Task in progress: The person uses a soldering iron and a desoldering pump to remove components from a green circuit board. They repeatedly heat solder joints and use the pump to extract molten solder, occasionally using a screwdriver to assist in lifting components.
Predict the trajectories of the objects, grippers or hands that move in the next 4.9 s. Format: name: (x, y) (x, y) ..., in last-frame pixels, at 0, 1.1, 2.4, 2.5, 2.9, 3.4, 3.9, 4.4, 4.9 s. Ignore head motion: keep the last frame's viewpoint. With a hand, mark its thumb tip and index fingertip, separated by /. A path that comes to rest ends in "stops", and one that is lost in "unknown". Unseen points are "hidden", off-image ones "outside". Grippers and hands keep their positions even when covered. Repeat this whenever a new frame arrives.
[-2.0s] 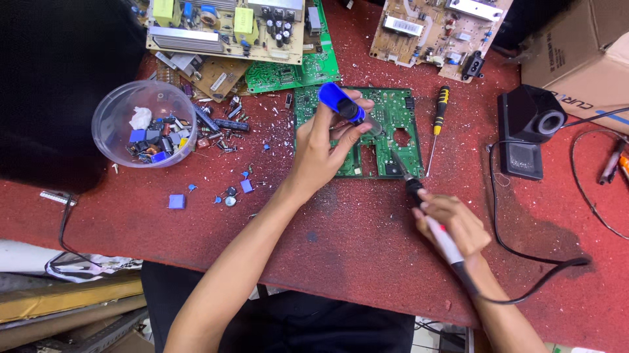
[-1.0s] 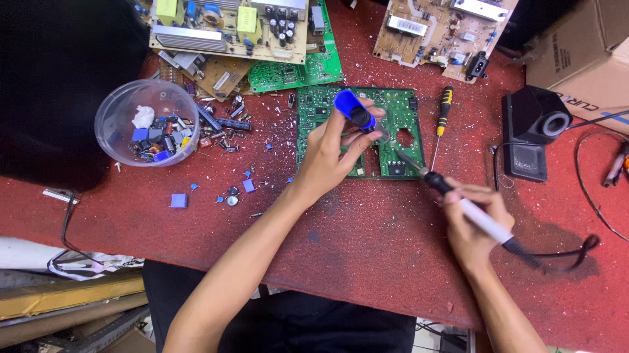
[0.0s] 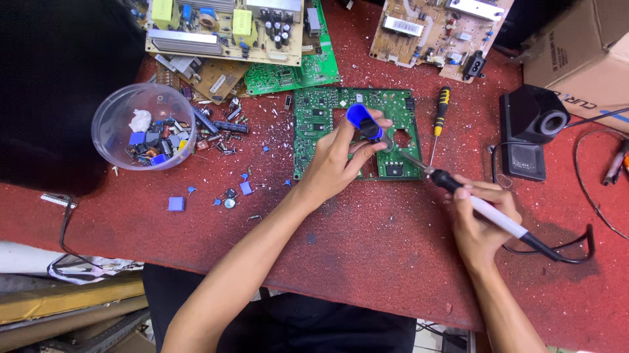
white and black soldering iron: (470, 199) (470, 194) (461, 205) (463, 203) (470, 196) (471, 196) (456, 206) (472, 201) (480, 182)
blue desoldering pump: (368, 126) (305, 88) (289, 78) (289, 77) (290, 76) (293, 76) stops
left hand: (381, 146)/(378, 114) (327, 98)/(312, 73) (312, 88)/(300, 70) (312, 89)/(298, 68) (313, 89)/(299, 69) (316, 90)/(299, 70) (316, 91)/(302, 72) (312, 88)/(297, 70) (316, 89)/(300, 73)
right hand: (463, 188)/(472, 196) (461, 183)/(472, 188) (452, 195)/(461, 202) (456, 193)/(466, 201) (464, 187)/(472, 193) (466, 185)/(474, 192) (450, 197)/(459, 204) (466, 192)/(477, 198) (474, 174)/(479, 179)

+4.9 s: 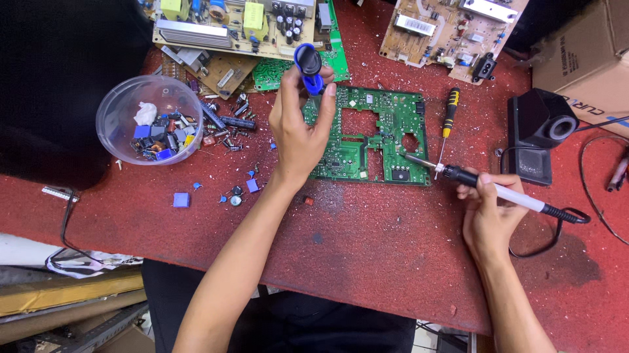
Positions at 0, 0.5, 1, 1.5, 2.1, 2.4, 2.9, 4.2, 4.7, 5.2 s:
white and black soldering iron: (489, 185) (484, 198) (483, 194) (484, 195) (483, 197) (479, 198) (478, 199) (490, 188) (499, 189) (506, 189)
blue desoldering pump: (312, 76) (309, 75) (312, 75) (301, 70) (286, 72) (269, 80) (273, 56) (374, 122) (373, 121) (387, 127)
left hand: (331, 87)/(316, 70) (330, 86)/(318, 68) (333, 88)/(319, 68) (323, 82)/(310, 64) (295, 85)/(306, 73) (260, 72)/(292, 80) (276, 66)/(257, 57) (392, 140)/(381, 109) (388, 140)/(378, 108) (399, 148)/(395, 116)
right hand: (484, 177)/(488, 182) (478, 188)/(485, 196) (479, 183)/(485, 190) (479, 184)/(485, 190) (476, 186)/(482, 192) (475, 187)/(481, 194) (473, 189)/(480, 197) (479, 174)/(483, 179) (493, 180)/(501, 182) (502, 179)/(512, 183)

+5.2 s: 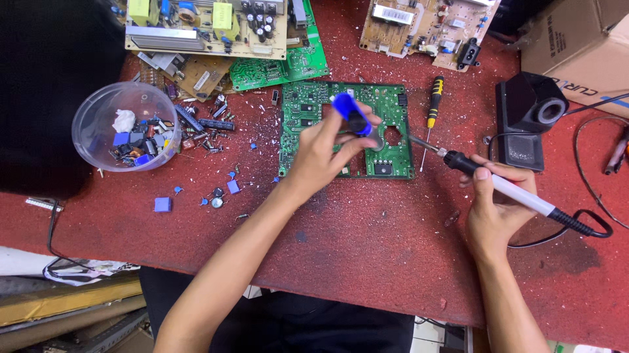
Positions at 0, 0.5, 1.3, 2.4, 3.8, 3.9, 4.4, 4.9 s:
white and black soldering iron: (487, 177) (482, 181) (452, 193) (451, 184) (404, 214) (397, 216) (439, 193) (471, 187)
blue desoldering pump: (358, 121) (322, 104) (311, 99) (300, 92) (223, 90) (228, 90) (242, 65) (277, 80)
left hand: (372, 141)/(365, 108) (341, 117)/(330, 95) (336, 112)/(318, 85) (326, 102)/(296, 74) (191, 72)/(237, 93) (201, 70)/(241, 92) (251, 73)/(231, 69) (294, 87)/(277, 60)
right hand: (483, 167)/(493, 171) (478, 172)/(487, 175) (443, 181)/(452, 186) (449, 170)/(455, 182) (390, 197)/(396, 202) (387, 200)/(391, 198) (432, 177)/(437, 187) (468, 170)/(477, 181)

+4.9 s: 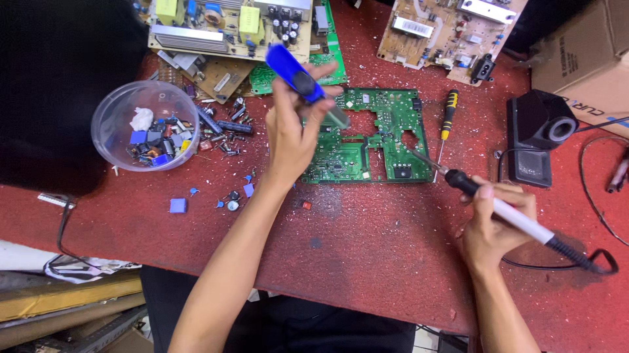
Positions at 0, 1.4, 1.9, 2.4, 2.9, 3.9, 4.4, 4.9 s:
white and black soldering iron: (489, 201) (489, 181) (483, 189) (488, 183) (487, 184) (474, 196) (475, 194) (477, 192)
blue desoldering pump: (309, 88) (345, 109) (324, 99) (329, 101) (330, 101) (332, 102) (332, 102) (338, 106)
left hand: (326, 96)/(310, 68) (363, 123)/(351, 93) (343, 112)/(327, 83) (349, 115)/(333, 87) (348, 113)/(332, 86) (353, 117)/(335, 88) (353, 118)/(336, 89) (358, 122)/(342, 92)
right hand: (488, 185)/(495, 195) (479, 170)/(487, 173) (475, 176)/(482, 182) (487, 169)/(491, 178) (483, 170)/(487, 179) (466, 183)/(472, 189) stops

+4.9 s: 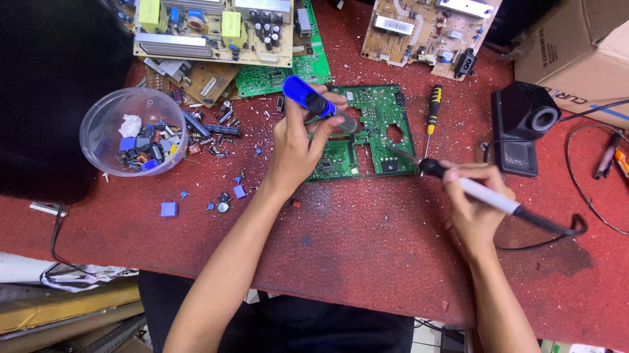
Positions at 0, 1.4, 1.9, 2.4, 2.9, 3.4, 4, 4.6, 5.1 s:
white and black soldering iron: (461, 183) (472, 178) (477, 171) (477, 171) (476, 171) (477, 171) (481, 171) (477, 173) (450, 204)
blue desoldering pump: (319, 105) (348, 122) (350, 121) (349, 118) (350, 121) (353, 123) (353, 124) (352, 122) (349, 120)
left hand: (339, 119)/(322, 91) (364, 136)/(353, 106) (366, 134)/(354, 105) (364, 130)/(349, 103) (363, 133)/(351, 107) (370, 135)/(357, 110) (368, 137)/(355, 111) (369, 134)/(355, 108) (365, 132)/(350, 106)
right hand: (449, 170)/(455, 177) (457, 166)/(460, 173) (469, 159)/(472, 166) (465, 157)/(469, 162) (459, 160)/(467, 160) (464, 157)/(466, 161) (471, 158)/(473, 162) (467, 159)/(468, 166) (429, 193)/(434, 201)

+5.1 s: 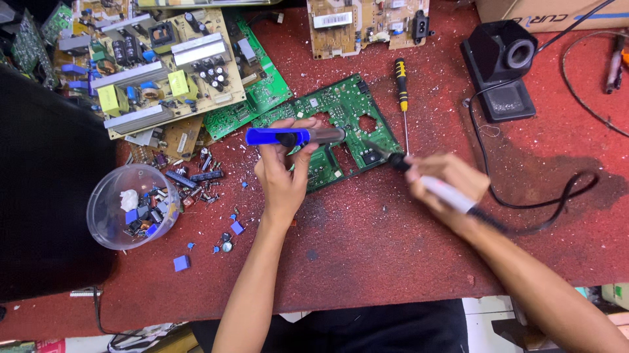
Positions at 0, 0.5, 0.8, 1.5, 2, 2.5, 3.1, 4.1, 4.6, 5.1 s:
white and black soldering iron: (427, 181) (399, 209) (413, 194) (472, 152) (582, 121) (600, 100) (537, 86) stops
blue desoldering pump: (296, 136) (287, 135) (308, 140) (339, 136) (264, 142) (263, 136) (279, 132) (238, 123) stops
green circuit board with cutouts: (326, 134) (326, 134) (326, 134) (326, 134) (326, 134) (326, 134) (326, 134) (315, 113) (306, 109) (306, 111)
yellow and black screwdriver: (403, 102) (403, 102) (403, 102) (403, 102) (403, 102) (403, 102) (403, 102) (435, 152) (403, 147) (403, 141)
left hand: (315, 142)/(292, 123) (310, 140)/(286, 122) (326, 147)/(305, 126) (353, 143)/(345, 127) (291, 138)/(266, 128) (276, 134)/(260, 111) (301, 140)/(303, 133) (297, 142)/(298, 142) (280, 133)/(281, 133) (279, 129)/(274, 135)
right hand: (406, 175)/(415, 181) (381, 196)/(385, 201) (397, 186)/(403, 190) (455, 135)/(463, 144) (585, 97)/(583, 108) (590, 75)/(594, 83) (451, 114)/(447, 93) (453, 165)/(450, 153) (415, 164)/(409, 151) (411, 156)/(410, 142)

